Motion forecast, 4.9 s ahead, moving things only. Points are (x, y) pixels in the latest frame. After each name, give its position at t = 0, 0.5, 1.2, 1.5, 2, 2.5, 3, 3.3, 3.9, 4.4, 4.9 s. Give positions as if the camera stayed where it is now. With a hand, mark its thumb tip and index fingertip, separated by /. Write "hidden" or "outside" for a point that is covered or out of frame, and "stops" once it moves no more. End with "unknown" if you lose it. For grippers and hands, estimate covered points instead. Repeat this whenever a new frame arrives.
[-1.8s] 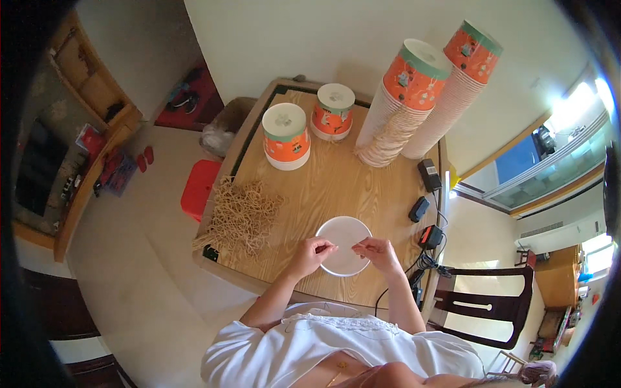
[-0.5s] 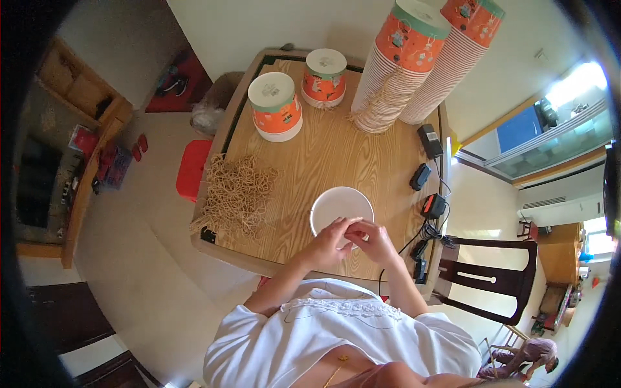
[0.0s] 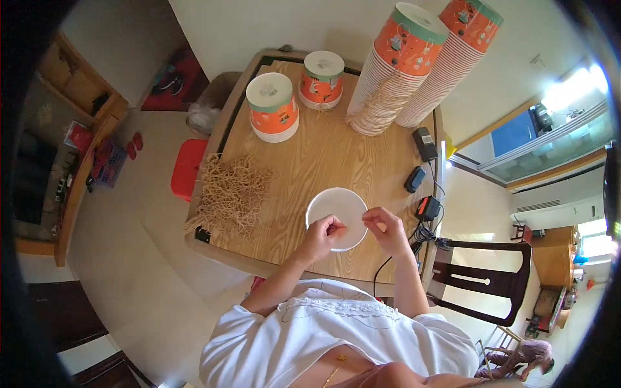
orange paper bucket with white inside: (337, 217) (337, 217) (336, 216) (336, 218) (337, 217) (336, 217) (322, 232) stops
piece of tan twine: (351, 226) (352, 233) (354, 240) (356, 229) (352, 229) (361, 224) (344, 213) (348, 217) stops
left hand: (346, 230)/(341, 231) (349, 233)/(348, 232) (353, 243)/(350, 240) (349, 232)/(349, 230) (351, 227)/(352, 230) (359, 227)/(356, 224) (343, 222)/(340, 220) (341, 222)/(339, 221) (341, 222)/(341, 221) (343, 222)/(342, 219) (338, 222)/(336, 222)
right hand: (364, 226)/(362, 219) (355, 236)/(358, 231) (360, 241)/(361, 242) (366, 228)/(363, 224) (358, 234)/(356, 227) (363, 223)/(366, 222) (350, 209)/(347, 204) (358, 215)/(352, 212) (348, 226)/(346, 216) (351, 220)/(350, 220) (358, 215)/(356, 215)

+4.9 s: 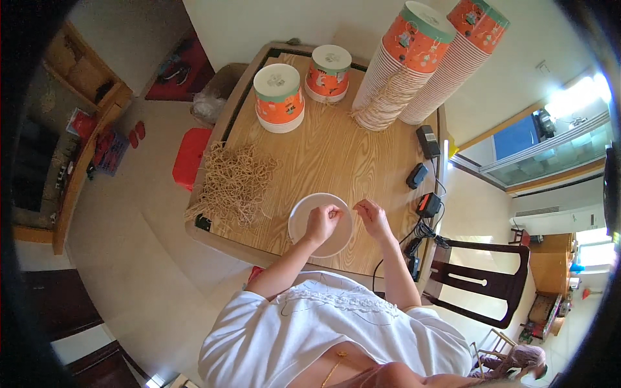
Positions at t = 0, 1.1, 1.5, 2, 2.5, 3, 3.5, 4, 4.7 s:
orange paper bucket with white inside: (321, 225) (321, 225) (321, 224) (320, 224) (320, 225) (322, 223) (351, 241) (354, 247) (355, 247)
left hand: (340, 214)/(338, 213) (343, 212)/(343, 213) (347, 215)/(347, 212) (341, 214)/(338, 213) (342, 213)/(341, 212) (342, 212)/(345, 199) (341, 208)/(337, 208) (348, 214)/(347, 214) (350, 212)/(349, 212)
right hand: (360, 207)/(358, 208) (348, 216)/(348, 208) (354, 210)/(354, 213) (357, 208)/(353, 206) (354, 213)/(351, 208) (354, 212)/(354, 209) (349, 203)/(350, 202) (352, 205)/(341, 196) (357, 204)/(355, 203)

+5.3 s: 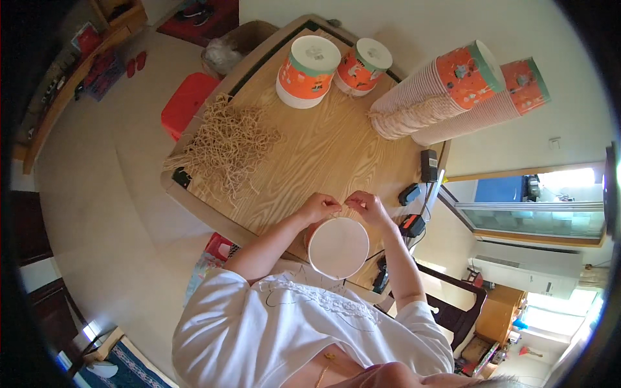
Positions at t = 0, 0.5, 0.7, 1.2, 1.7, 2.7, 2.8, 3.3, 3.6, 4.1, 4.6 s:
left hand: (340, 210)/(339, 210) (334, 214)/(338, 214) (335, 217)/(340, 215) (342, 222)/(345, 217) (342, 209)/(341, 213) (335, 207)/(336, 209) (335, 205)/(336, 207) (335, 209)/(336, 206) (330, 204)/(331, 205) (327, 204)/(327, 206) (333, 209)/(334, 205)
right hand: (347, 204)/(347, 202) (343, 210)/(340, 209) (345, 209)/(343, 207) (349, 209)/(348, 211) (346, 214)/(345, 215) (344, 211)/(342, 207) stops

